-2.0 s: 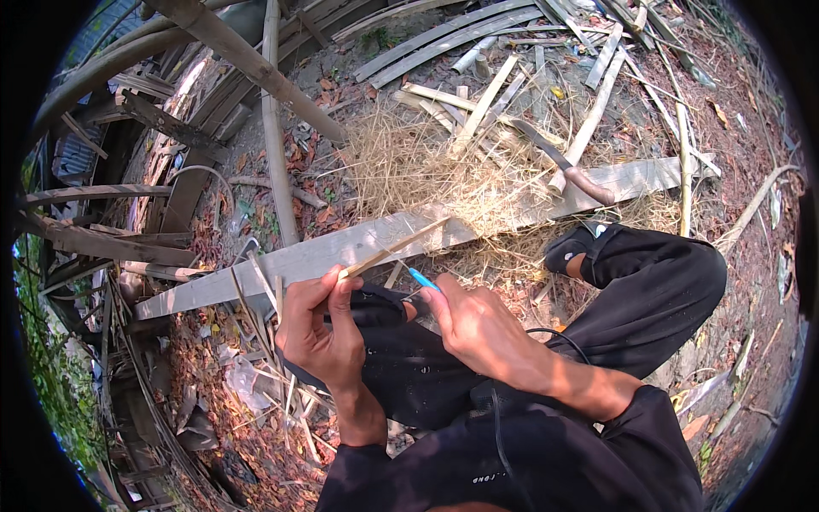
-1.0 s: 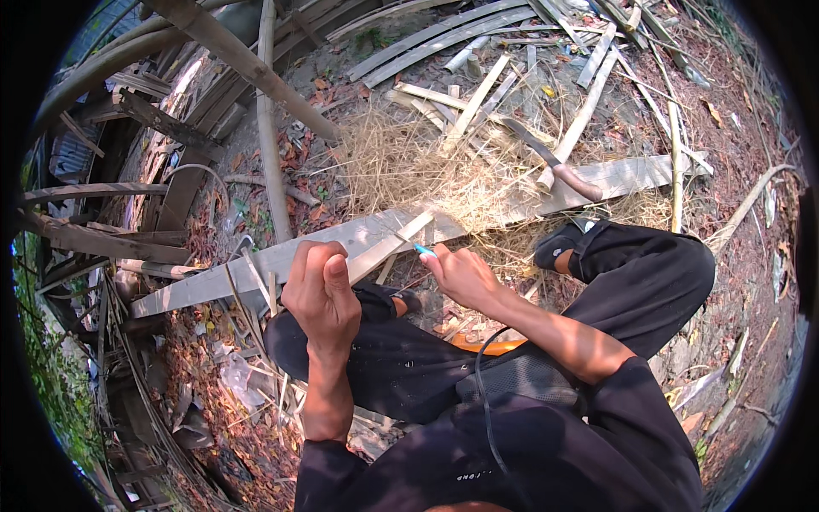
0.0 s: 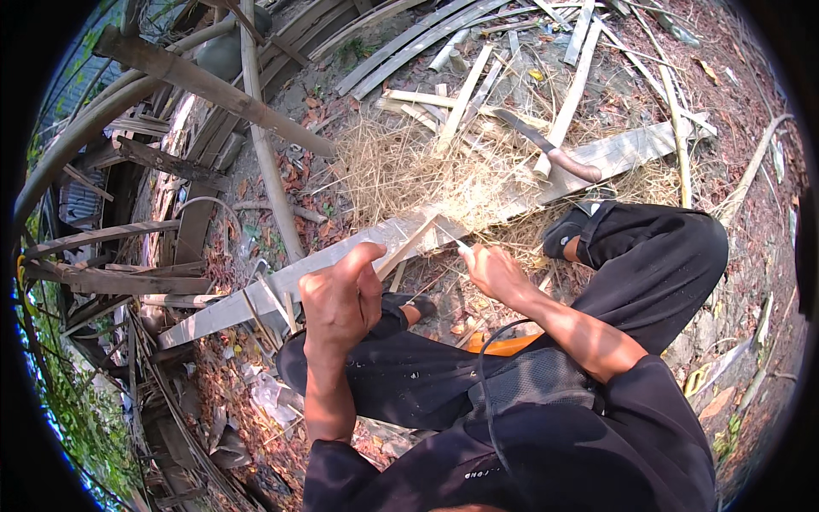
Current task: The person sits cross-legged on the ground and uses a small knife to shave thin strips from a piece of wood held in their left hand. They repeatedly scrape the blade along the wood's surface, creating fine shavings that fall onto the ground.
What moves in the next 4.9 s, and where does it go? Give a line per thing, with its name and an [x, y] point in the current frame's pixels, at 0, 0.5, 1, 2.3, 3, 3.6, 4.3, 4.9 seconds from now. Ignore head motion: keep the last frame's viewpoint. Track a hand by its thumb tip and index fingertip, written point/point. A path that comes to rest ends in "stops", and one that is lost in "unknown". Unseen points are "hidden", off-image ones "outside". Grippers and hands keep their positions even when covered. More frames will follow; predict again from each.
flat bamboo strip: [401, 250] [399, 247] [400, 243] [380, 260] [370, 259] [375, 262] [385, 260] [372, 257]
small blue-handled knife: [458, 242] [435, 243] [412, 258] [432, 244] [418, 233] [435, 240] [442, 225] [441, 226]
left hand: [364, 257]/[372, 247] [354, 270]/[350, 262] [348, 260]/[343, 252] [326, 268]/[323, 258] [311, 270]/[311, 260] [321, 278]/[329, 266] [330, 272]/[340, 269] [308, 280]/[315, 274]
right hand: [463, 250]/[475, 262] [443, 258]/[457, 274] [426, 272]/[442, 280] [439, 255]/[452, 259] [437, 258]/[432, 227] [450, 257]/[456, 250] [453, 241]/[460, 237] [452, 241]/[459, 237]

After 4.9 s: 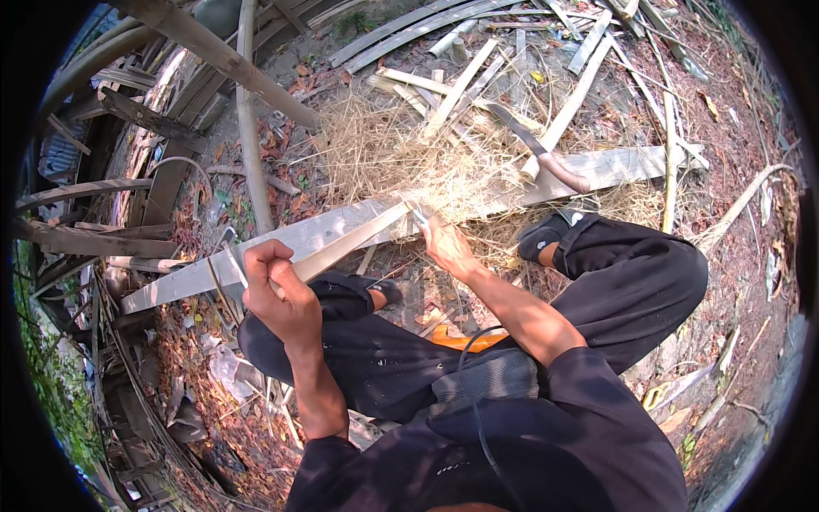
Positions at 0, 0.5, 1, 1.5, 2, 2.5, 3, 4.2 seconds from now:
flat bamboo strip: [346, 242] [357, 245] [359, 253] [373, 260] [369, 253] [352, 254] [348, 252] [343, 256]
small blue-handled knife: [416, 214] [425, 209] [428, 211] [439, 218] [446, 227] [425, 215] [407, 226] [395, 232]
left hand: [275, 261]/[283, 255] [282, 257]/[290, 250] [304, 270]/[309, 267] [337, 297]/[338, 288] [318, 278]/[322, 271] [302, 274]/[313, 269] [294, 272]/[306, 265] [284, 265]/[295, 261]
right hand: [425, 230]/[433, 226] [434, 225]/[444, 224] [435, 226]/[444, 228] [443, 223]/[453, 228] [449, 232]/[462, 234] [428, 231]/[437, 238] [417, 236]/[429, 240] [406, 241]/[421, 244]

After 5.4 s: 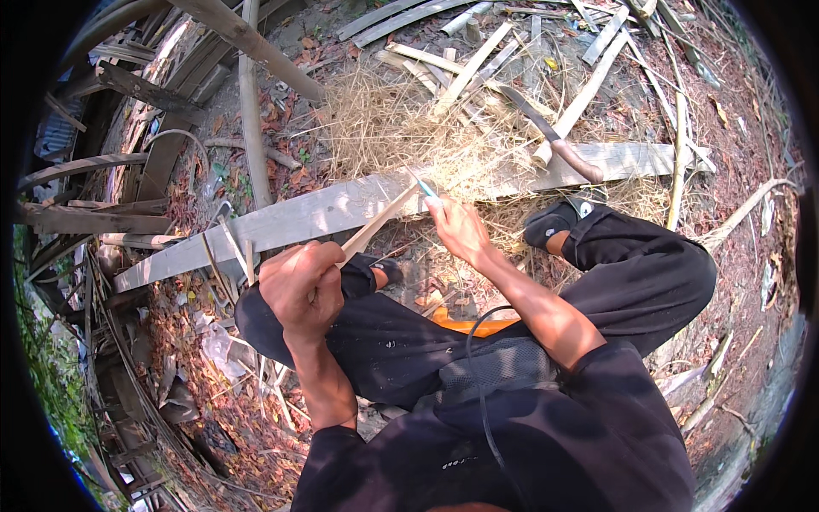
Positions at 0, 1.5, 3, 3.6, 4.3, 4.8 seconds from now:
flat bamboo strip: [370, 229] [346, 232] [346, 247] [334, 248] [325, 249] [328, 239]
small blue-handled knife: [421, 183] [438, 198] [406, 256] [405, 208] [355, 278] [382, 225]
left hand: [334, 255]/[335, 254] [328, 249]/[303, 238] [352, 293]/[339, 285] [335, 287]/[324, 286] [309, 294]/[285, 301] [295, 293]/[280, 304]
right hand: [432, 209]/[443, 216] [443, 208]/[457, 205] [421, 271]/[436, 272] [422, 236]/[438, 241] [384, 284]/[404, 280] [402, 247]/[419, 249]

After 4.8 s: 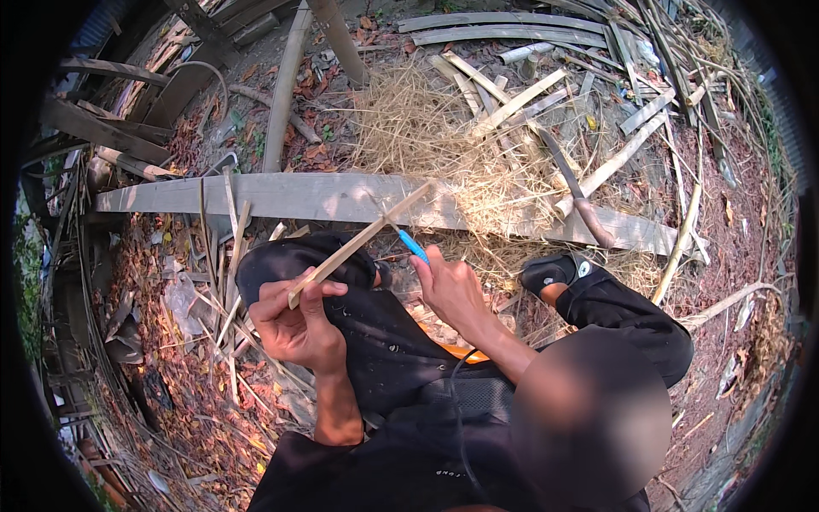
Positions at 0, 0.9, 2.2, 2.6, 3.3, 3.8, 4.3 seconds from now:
small blue-handled knife: [401, 233] [414, 211] [418, 197] [431, 201] [429, 215] [428, 218] [415, 200]
left hand: [310, 285]/[289, 292] [309, 275]/[288, 283] [293, 273]/[283, 293] [291, 274]/[282, 291] [285, 284]/[280, 306] [286, 275]/[281, 302] [298, 279]/[287, 299]
right hand: [417, 261]/[430, 267] [433, 232]/[441, 246] [423, 212]/[433, 221] [433, 214]/[446, 223] [429, 238]/[439, 248] [434, 238]/[446, 247] [427, 220]/[437, 228]

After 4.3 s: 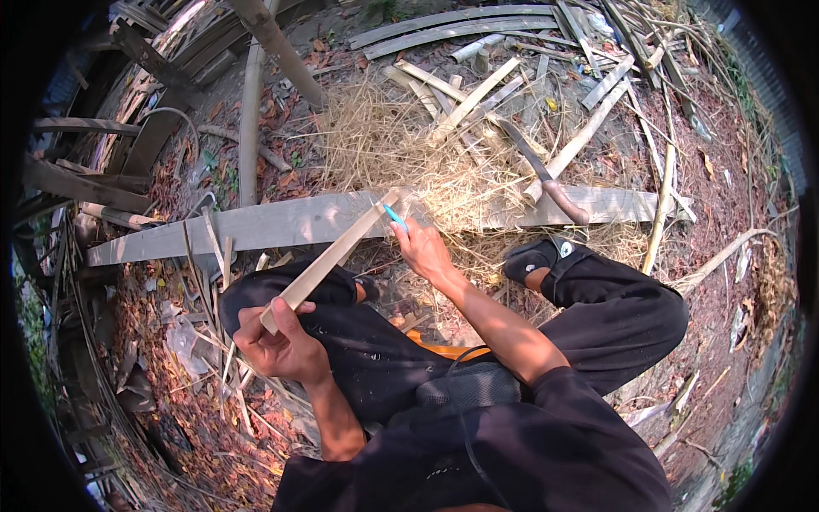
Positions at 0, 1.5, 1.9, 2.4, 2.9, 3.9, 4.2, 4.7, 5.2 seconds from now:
small blue-handled knife: [386, 209] [402, 205] [402, 205] [400, 209] [406, 218] [399, 198] [408, 206] [419, 204] [372, 246]
left hand: [275, 298]/[268, 318] [298, 309]/[278, 308] [298, 309]/[276, 307] [284, 301]/[268, 306] [274, 299]/[267, 313] [285, 296]/[274, 308] [280, 304]/[271, 316] [287, 297]/[274, 305] [303, 308]/[284, 307]
right hand: [400, 226]/[412, 233] [414, 218]/[424, 230] [408, 220]/[419, 232] [410, 223]/[421, 236] [407, 229]/[420, 241] [407, 218]/[419, 225] [407, 224]/[419, 232] [423, 213]/[435, 221] [389, 265]/[403, 261]

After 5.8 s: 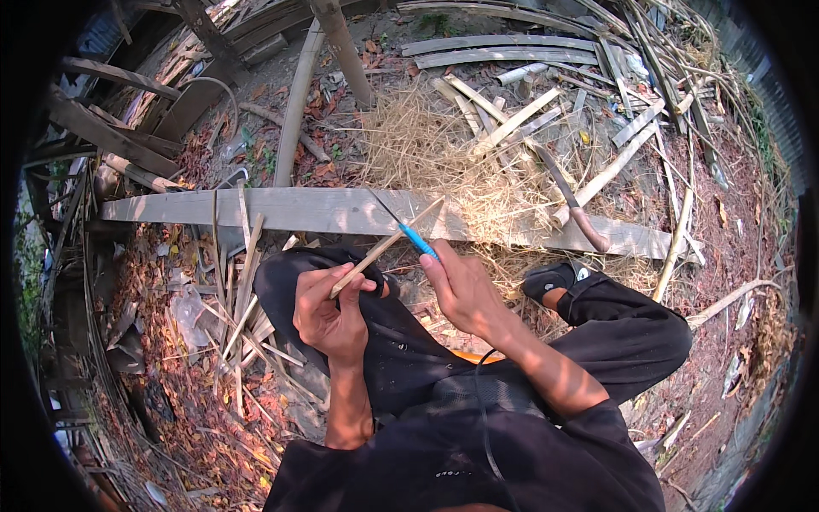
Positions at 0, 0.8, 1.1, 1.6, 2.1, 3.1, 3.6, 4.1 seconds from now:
small blue-handled knife: [404, 228] [462, 222] [370, 289] [397, 274] [458, 223] [472, 220] [434, 206] [409, 248]
left hand: [353, 275]/[339, 270] [347, 279]/[337, 269] [342, 282]/[321, 284] [347, 279]/[325, 282] [343, 276]/[322, 280] [333, 275]/[314, 277] stops
right hand: [428, 260]/[437, 261] [471, 244]/[481, 255] [399, 323]/[417, 317] [427, 291]/[445, 291] [466, 243]/[477, 248] [473, 230]/[481, 234] [445, 235]/[453, 237] [433, 271]/[446, 273]

